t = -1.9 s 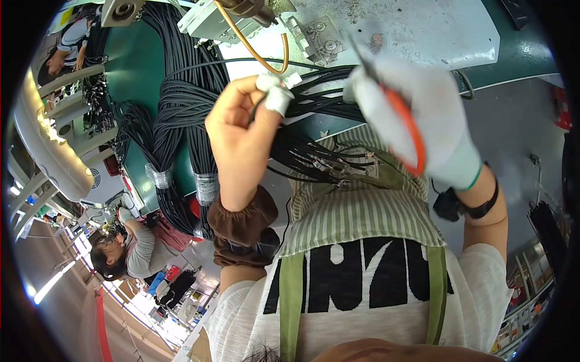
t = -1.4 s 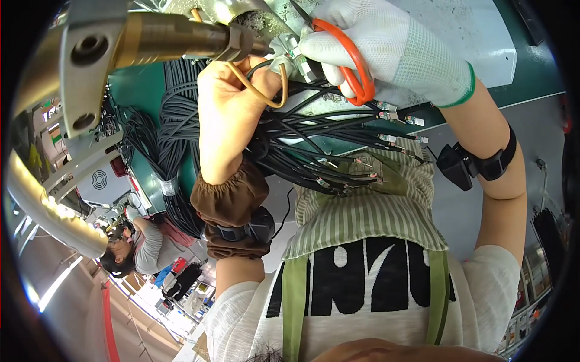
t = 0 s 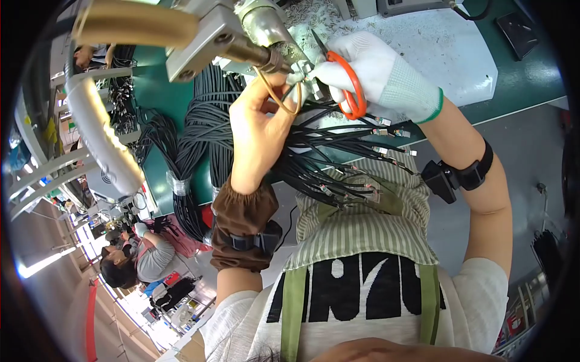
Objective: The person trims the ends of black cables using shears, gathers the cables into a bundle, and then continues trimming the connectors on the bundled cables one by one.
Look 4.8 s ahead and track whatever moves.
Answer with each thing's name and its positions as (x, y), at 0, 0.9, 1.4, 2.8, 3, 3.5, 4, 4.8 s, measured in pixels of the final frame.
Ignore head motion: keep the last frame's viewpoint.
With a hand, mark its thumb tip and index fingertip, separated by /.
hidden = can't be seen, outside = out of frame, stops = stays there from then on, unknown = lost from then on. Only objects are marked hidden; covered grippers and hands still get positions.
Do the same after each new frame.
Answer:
orange-handled shears: (335, 60) (330, 61) (414, 80) (433, 61) (436, 68) (429, 69) (224, 113) (219, 50)
bundle of black cables: (210, 125) (209, 129) (208, 142) (190, 122) (179, 129) (159, 140) stops
bundle of black cables: (213, 91) (213, 91) (213, 91) (213, 91) (213, 91) (235, 100) (211, 93) (149, 223)
left hand: (297, 94)/(288, 85) (303, 87)/(292, 83) (278, 182)/(267, 139) (211, 96)/(212, 88) (203, 111)/(206, 102) (233, 67)/(229, 76) (197, 74)/(207, 64) (134, 213)/(143, 208)
right hand: (316, 77)/(330, 91) (313, 82)/(331, 92) (396, 84)/(387, 79) (428, 53)/(421, 49) (428, 57)/(421, 53) (422, 61)/(414, 54) (220, 124)/(218, 117) (202, 39)/(212, 43)

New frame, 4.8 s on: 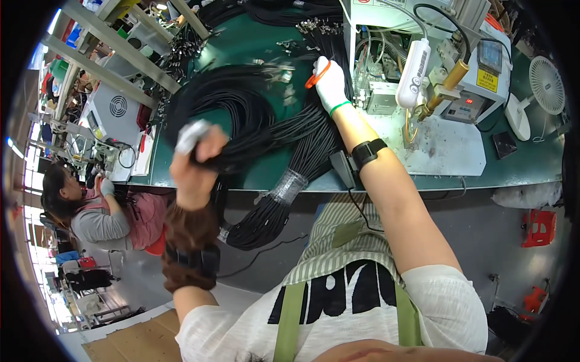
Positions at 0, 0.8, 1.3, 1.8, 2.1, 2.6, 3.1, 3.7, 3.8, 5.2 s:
orange-handled shears: (317, 76) (448, 177) (432, 211) (415, 199) (428, 202) (438, 199) (435, 213) (423, 225) (426, 226) (424, 142)
bundle of black cables: (240, 149) (383, 229) (353, 167) (342, 188) (328, 188) (374, 182) (409, 186) (388, 182) stops
left hand: (182, 137)/(198, 141) (373, 251)/(393, 222) (404, 227)/(419, 211) (397, 213)/(393, 201) (398, 204)/(394, 193) (408, 208)/(408, 188) (412, 225)/(422, 215) (408, 204)/(404, 192) (409, 202)/(405, 187) (378, 133)/(378, 134)
right hand: (316, 58)/(314, 67) (449, 173)/(439, 158) (439, 204)/(439, 177) (407, 192)/(404, 173) (425, 194)/(426, 186) (431, 196)/(422, 201) (425, 220)/(424, 219) (429, 218)/(433, 209) (427, 219)/(431, 212) (418, 139)/(419, 144)

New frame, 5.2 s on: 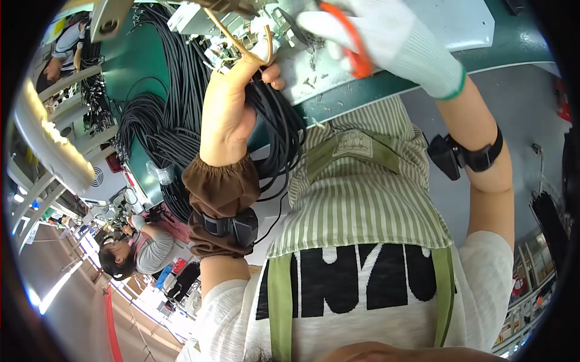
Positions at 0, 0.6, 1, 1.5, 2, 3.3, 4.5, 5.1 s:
orange-handled shears: (333, 16) (312, 19) (314, 20) (326, 15) (379, 97) (391, 120) (370, 138) (350, 123)
bundle of black cables: (276, 122) (277, 129) (281, 124) (277, 119) (199, 157) (212, 160) stops
left hand: (259, 47)/(266, 44) (264, 49)/(261, 62) (266, 50)/(268, 64) (247, 46)/(254, 57) (325, 131)/(319, 110) (338, 156)/(341, 131) (327, 109)/(316, 93) (312, 96)/(311, 96)
right hand: (317, 19)/(328, 22) (306, 52)/(313, 48) (298, 42)/(315, 53) (315, 40)/(320, 33) (347, 100)/(353, 103) (370, 140)/(372, 141) (354, 127)/(357, 111) (334, 116)/(342, 109)

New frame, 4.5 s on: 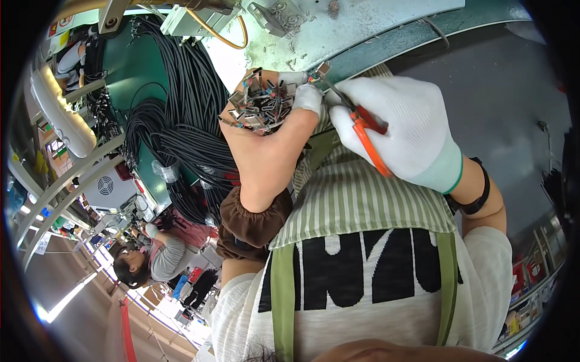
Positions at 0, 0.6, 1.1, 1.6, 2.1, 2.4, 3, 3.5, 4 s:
orange-handled shears: (359, 122) (340, 110) (320, 17) (299, 7) (296, 6) (295, 5) (367, 56) (422, 67) (374, 109)
bundle of black cables: (207, 156) (207, 156) (269, 120) (268, 114) (272, 116) (272, 115) (194, 150) stops
left hand: (314, 98)/(301, 84) (300, 88)/(299, 88) (240, 50)/(247, 53) (255, 39)/(255, 48) (260, 36)/(254, 43) (253, 37)/(259, 42) (281, 104)/(285, 93) (298, 110)/(292, 100) (321, 125)/(326, 102)
right hand: (343, 113)/(343, 97) (323, 105)/(331, 97) (295, 25)/(302, 28) (270, 23)/(289, 36) (292, 41)/(302, 38) (292, 41)/(301, 36) (344, 67)/(349, 76) (398, 62)/(407, 51) (348, 99)/(355, 92)

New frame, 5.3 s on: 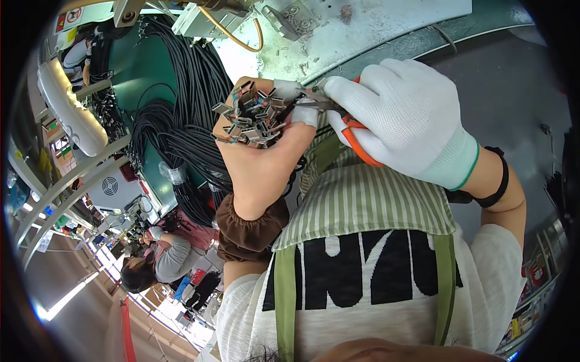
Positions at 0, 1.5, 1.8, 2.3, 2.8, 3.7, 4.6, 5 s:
orange-handled shears: (350, 125) (335, 23) (309, 13) (300, 16) (304, 13) (407, 84) (391, 101) (369, 150)
bundle of black cables: (204, 154) (271, 130) (270, 128) (275, 132) (276, 128) (202, 156) (219, 158) (215, 162)
left hand: (310, 111)/(287, 91) (254, 56)/(250, 69) (262, 45)/(253, 66) (264, 47)/(259, 76) (263, 44)/(261, 70) (254, 93)/(271, 93) (334, 136)/(328, 107) (328, 152)/(329, 125)
right hand: (359, 110)/(349, 90) (315, 41)/(324, 36) (301, 45)/(305, 45) (299, 50)/(303, 43) (285, 34)/(301, 50) (369, 101)/(389, 83) (369, 108)/(378, 124) (349, 137)/(354, 120)

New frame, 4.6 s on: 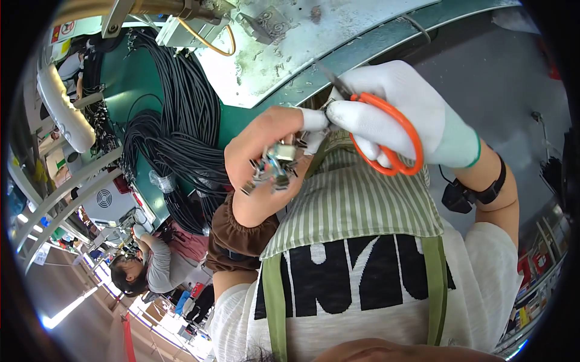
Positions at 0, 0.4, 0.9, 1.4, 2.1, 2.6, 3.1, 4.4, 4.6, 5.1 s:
orange-handled shears: (365, 102) (347, 153) (349, 136) (338, 140) (322, 125) (284, 20) (325, 11) (284, 52) (280, 45) (261, 35)
bundle of black cables: (201, 165) (195, 167) (196, 166) (192, 164) (185, 162) (253, 138) (252, 143) (258, 160) (256, 156) (249, 148)
left hand: (314, 142)/(305, 113) (304, 156)/(304, 130) (304, 128)/(282, 104) (298, 125)/(278, 105) (267, 103)/(270, 101) (232, 69)/(237, 73) (232, 72)/(240, 74) (243, 96)/(245, 105) (242, 88)/(239, 95) (239, 76)/(227, 76)
right hand: (342, 109)/(355, 126) (327, 141)/(331, 124) (354, 116)/(354, 102) (319, 138)/(326, 129) (300, 129)/(321, 128) (264, 37)/(274, 30) (315, 15)/(315, 20) (279, 65)/(307, 72) (267, 60)/(292, 69) (246, 66)/(261, 68)

